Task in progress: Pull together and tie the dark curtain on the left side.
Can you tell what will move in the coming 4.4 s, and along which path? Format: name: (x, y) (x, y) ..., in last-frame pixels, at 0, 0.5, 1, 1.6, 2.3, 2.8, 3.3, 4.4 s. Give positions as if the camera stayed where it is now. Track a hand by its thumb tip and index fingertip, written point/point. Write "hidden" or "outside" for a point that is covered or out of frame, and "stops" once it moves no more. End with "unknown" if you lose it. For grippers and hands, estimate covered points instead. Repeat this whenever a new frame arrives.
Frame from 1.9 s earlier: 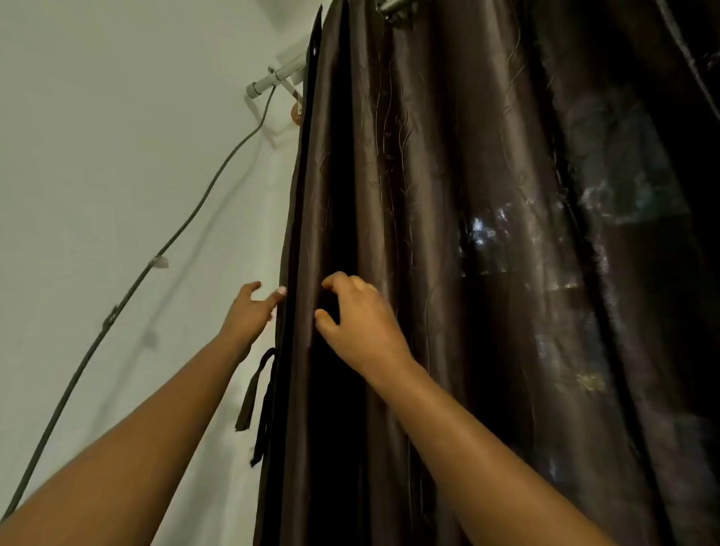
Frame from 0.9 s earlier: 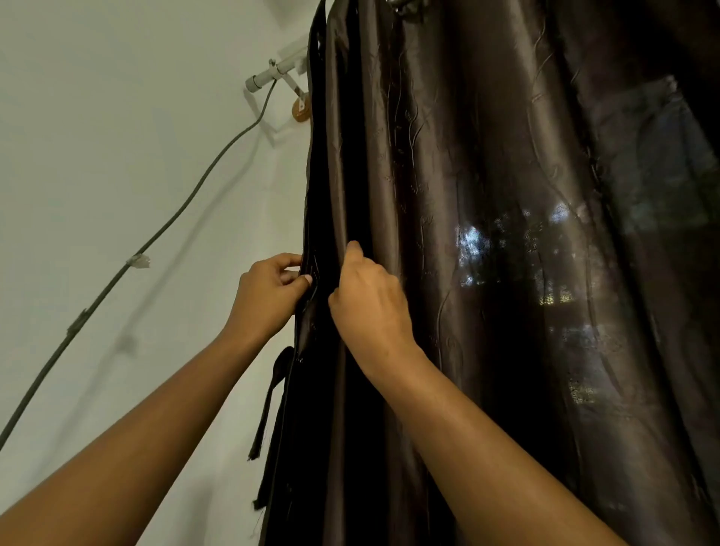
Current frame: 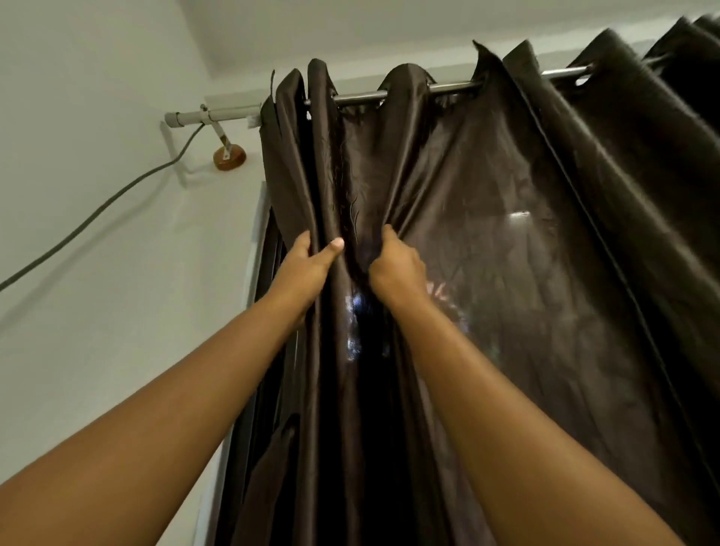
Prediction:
dark brown curtain: (388, 315) (421, 300) (414, 294) (324, 287) (313, 276) (311, 263) (316, 265) (282, 305)
left hand: (338, 236)/(330, 227) (351, 223)/(323, 222) (343, 238)/(324, 223) (314, 206)/(335, 215) (238, 161)/(285, 190) (298, 160)/(322, 193) (279, 190)/(312, 210) (211, 215)/(222, 218)
right hand: (380, 255)/(386, 220) (524, 186)/(581, 154) (505, 232)/(495, 219) (315, 212)/(299, 215) (354, 167)/(361, 184) (300, 163)/(302, 177) (305, 184)/(305, 195) (276, 224)/(286, 198)

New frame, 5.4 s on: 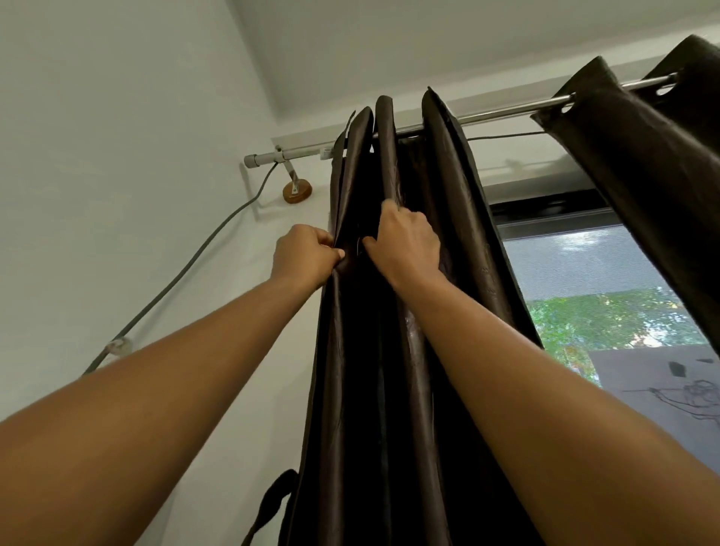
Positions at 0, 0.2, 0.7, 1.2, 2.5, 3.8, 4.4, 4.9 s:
dark brown curtain: (388, 326) (389, 325) (391, 336) (418, 319) (401, 321) (367, 308) (388, 326) (386, 327)
left hand: (339, 251)/(339, 248) (343, 258)/(342, 251) (360, 279)/(358, 265) (369, 265)/(364, 276) (364, 256)/(365, 268) (342, 269)/(343, 275) (385, 289)/(385, 277) (409, 266)/(380, 267)
right hand: (370, 230)/(386, 210) (387, 246)/(403, 211) (380, 275)/(368, 267) (369, 302)/(361, 284) (377, 267)/(360, 259) (378, 242)/(365, 228) (363, 261)/(380, 252) (394, 358)/(390, 364)

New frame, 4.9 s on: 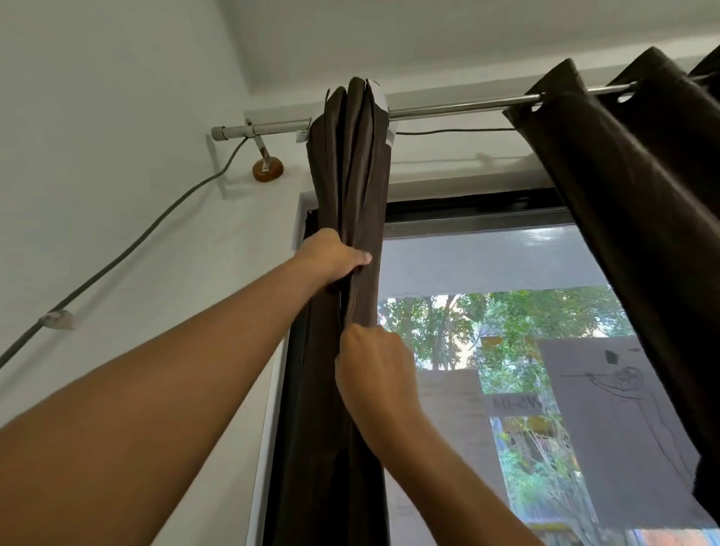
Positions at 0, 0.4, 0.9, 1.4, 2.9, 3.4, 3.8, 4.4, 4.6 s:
dark brown curtain: (347, 310) (350, 310) (359, 315) (345, 326) (331, 330) (333, 318) (335, 327) (333, 323) (325, 338)
left hand: (372, 251)/(345, 251) (330, 268)/(329, 276) (322, 292)/(322, 295) (341, 278)/(346, 294) (349, 285)/(331, 306) (322, 291)/(309, 310) (334, 297)/(324, 313) (346, 320)/(331, 342) (323, 350)/(313, 372)
right hand: (352, 340)/(347, 346) (383, 286)/(382, 312) (384, 300)/(390, 301) (362, 307)/(342, 284) (327, 329)/(312, 340) (344, 316)/(349, 330) (350, 327)/(342, 308) (317, 365)/(304, 357) (305, 401)/(289, 393)

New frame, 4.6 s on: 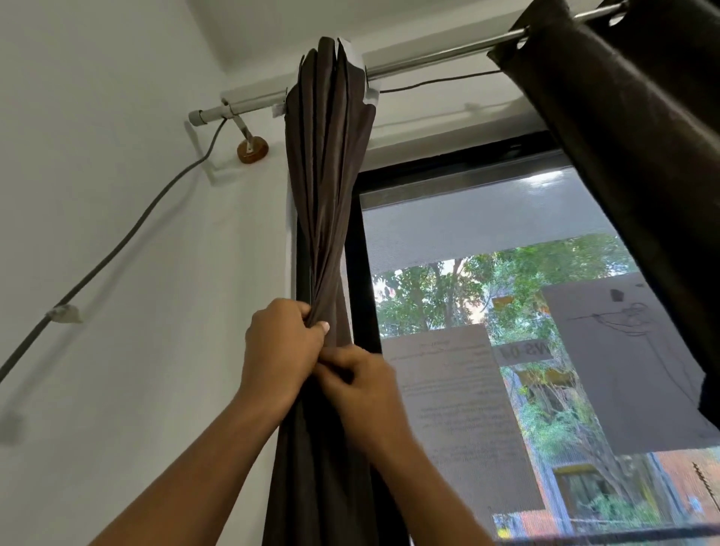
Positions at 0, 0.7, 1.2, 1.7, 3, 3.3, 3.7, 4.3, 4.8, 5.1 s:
dark brown curtain: (324, 304) (332, 299) (327, 301) (329, 300) (331, 371) (334, 369) (334, 365) (333, 367) (339, 368) (341, 371)
dark fabric tie strap: (289, 496) (289, 496) (289, 496) (289, 496) (289, 496) (288, 505) (280, 381) (294, 418) (311, 441) (286, 466)
left hand: (324, 317)/(316, 337) (309, 315)/(306, 318) (322, 317)/(336, 317) (334, 324)/(329, 322) (284, 457)/(280, 397) (306, 478)/(314, 447) (298, 378)/(293, 364) (299, 400)/(301, 397) (346, 346)/(358, 374) (355, 363)/(363, 376)
right hand: (310, 364)/(294, 358) (354, 311)/(355, 309) (335, 342)/(329, 313) (352, 291)/(344, 312) (338, 378)/(348, 386) (340, 376)/(349, 378) (334, 374)/(340, 377) (335, 372)/(344, 382) (341, 368)/(342, 364) (342, 390)/(350, 412)

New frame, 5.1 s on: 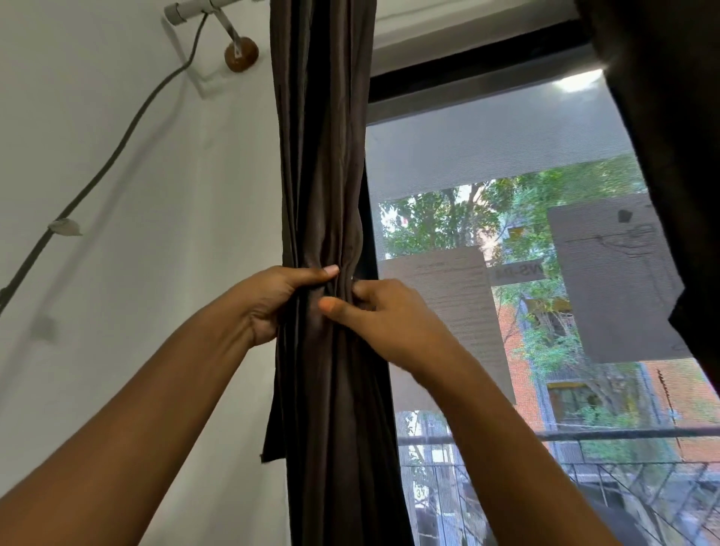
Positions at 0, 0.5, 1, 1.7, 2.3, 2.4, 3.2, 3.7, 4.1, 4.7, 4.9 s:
dark brown curtain: (326, 281) (332, 277) (322, 274) (309, 277) (310, 285) (316, 285) (318, 247) (347, 231) (325, 214) stops
dark fabric tie strap: (281, 360) (370, 283) (322, 288) (307, 277) (310, 273) (292, 396) (319, 262) (360, 251) (360, 251) (340, 271) (334, 270)
left hand: (341, 275)/(349, 287) (344, 273)/(344, 281) (330, 292)/(343, 302) (251, 376)/(253, 384) (325, 360)/(350, 363) (317, 370)/(330, 378) (299, 238)/(325, 240) (387, 258)/(391, 248) (362, 250)/(375, 238) (344, 259)/(342, 256) (334, 267)/(331, 250)
right hand: (324, 296)/(334, 316) (368, 289)/(361, 292) (316, 275)/(313, 280) (292, 263)/(300, 269) (298, 256)/(303, 265) (307, 257)/(312, 267) (339, 261)/(333, 261) (375, 236)/(374, 230) (374, 238)/(373, 230) (349, 269)/(344, 263) (341, 272)/(341, 235)

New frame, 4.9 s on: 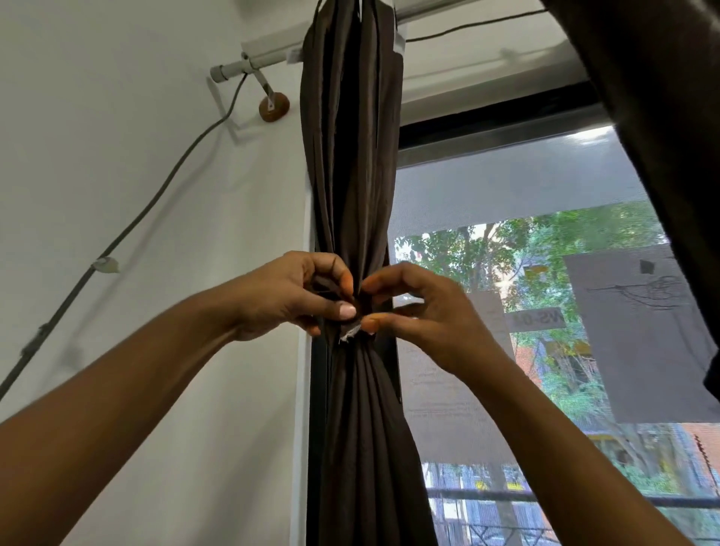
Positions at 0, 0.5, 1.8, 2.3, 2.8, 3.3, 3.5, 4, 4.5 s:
dark brown curtain: (358, 270) (358, 270) (358, 270) (358, 270) (358, 270) (355, 242) (351, 237) (365, 240) (360, 239)
dark fabric tie strap: (353, 315) (342, 334) (354, 332) (348, 336) (362, 325) (359, 347) stops
left hand: (355, 314)/(352, 298) (334, 343)/(339, 325) (345, 327)/(348, 333) (339, 344)/(338, 336) (328, 353)/(315, 356) (328, 148)/(321, 159) (346, 190)/(352, 175) (377, 178)/(356, 195) (355, 179)/(348, 185)
right hand: (362, 320)/(363, 284) (341, 336)/(354, 319) (348, 316)/(349, 328) (344, 328)/(330, 318) (393, 301)/(399, 299) (363, 169)/(383, 170) (359, 180)/(355, 182) (390, 178)/(394, 165) (391, 170)/(397, 177)

